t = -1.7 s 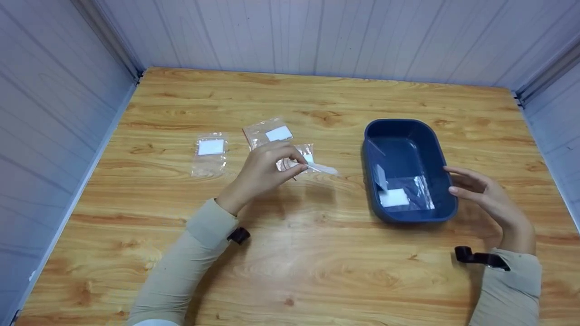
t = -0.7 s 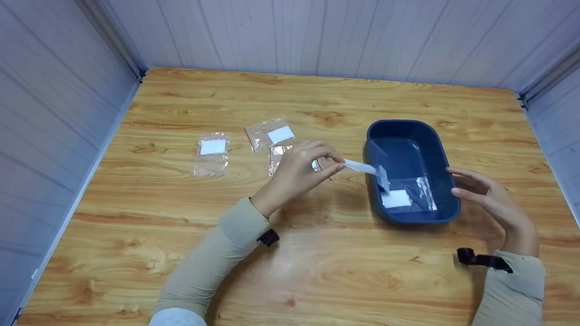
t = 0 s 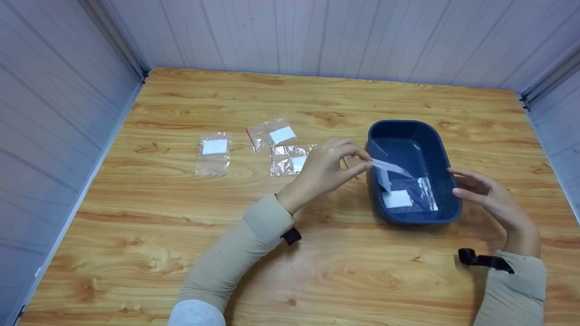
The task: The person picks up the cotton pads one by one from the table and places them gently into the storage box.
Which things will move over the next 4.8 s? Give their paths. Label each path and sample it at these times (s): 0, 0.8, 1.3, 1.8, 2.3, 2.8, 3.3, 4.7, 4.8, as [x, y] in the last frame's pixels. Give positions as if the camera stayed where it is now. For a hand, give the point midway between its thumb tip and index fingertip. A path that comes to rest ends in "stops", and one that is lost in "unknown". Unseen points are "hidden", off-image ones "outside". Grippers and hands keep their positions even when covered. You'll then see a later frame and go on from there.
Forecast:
cotton pad in clear bag: [387, 167] [411, 172] [426, 178] [430, 177] [430, 174] [429, 172] [401, 176] stops
left hand: [367, 162] [393, 166] [407, 171] [412, 170] [413, 169] [413, 168] [415, 166] [400, 169] [394, 168]

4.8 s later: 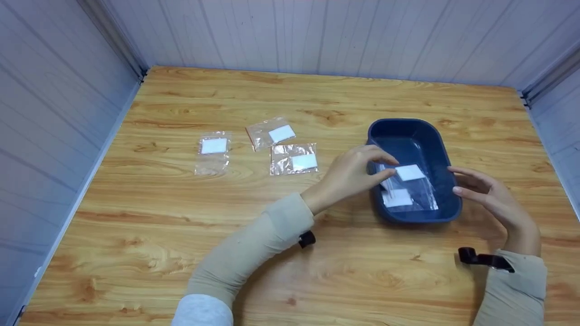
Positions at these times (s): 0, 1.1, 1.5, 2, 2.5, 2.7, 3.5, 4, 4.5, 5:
left hand: [394, 167] [355, 167] [340, 167] [321, 167] [304, 159] [297, 159] [287, 161] stops

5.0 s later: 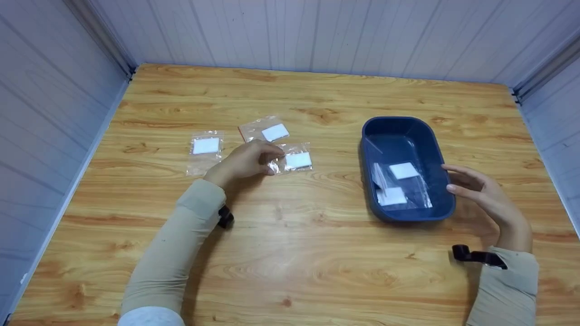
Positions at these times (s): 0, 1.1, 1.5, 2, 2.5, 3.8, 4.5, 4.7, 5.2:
cotton pad in clear bag: [289, 158] [289, 160] [296, 158] [300, 154] [308, 153] [357, 144] [384, 146] [394, 147] [405, 147]
left hand: [277, 163] [279, 163] [286, 158] [289, 155] [297, 154] [342, 144] [367, 146] [377, 147] [390, 148]

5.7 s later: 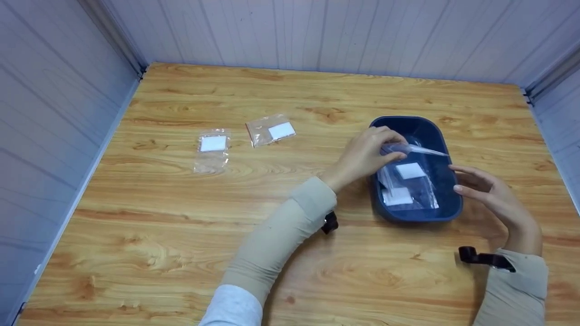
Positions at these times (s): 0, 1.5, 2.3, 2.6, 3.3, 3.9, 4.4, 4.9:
cotton pad in clear bag: [417, 149] [400, 159] stops
left hand: [403, 149] [396, 152] [362, 153] [346, 152] [313, 147] [292, 143] [282, 142] [273, 136]

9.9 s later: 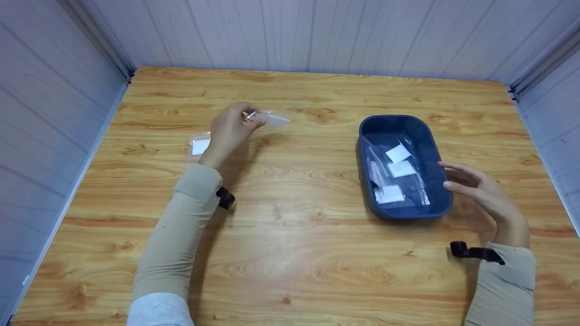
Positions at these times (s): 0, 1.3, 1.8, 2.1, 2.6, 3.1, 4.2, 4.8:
cotton pad in clear bag: [267, 119] [286, 119] [300, 124] [309, 128] [325, 133] [343, 139] [380, 152] [402, 165]
left hand: [260, 115] [276, 117] [289, 122] [300, 124] [316, 130] [331, 137] [369, 148] [392, 159]

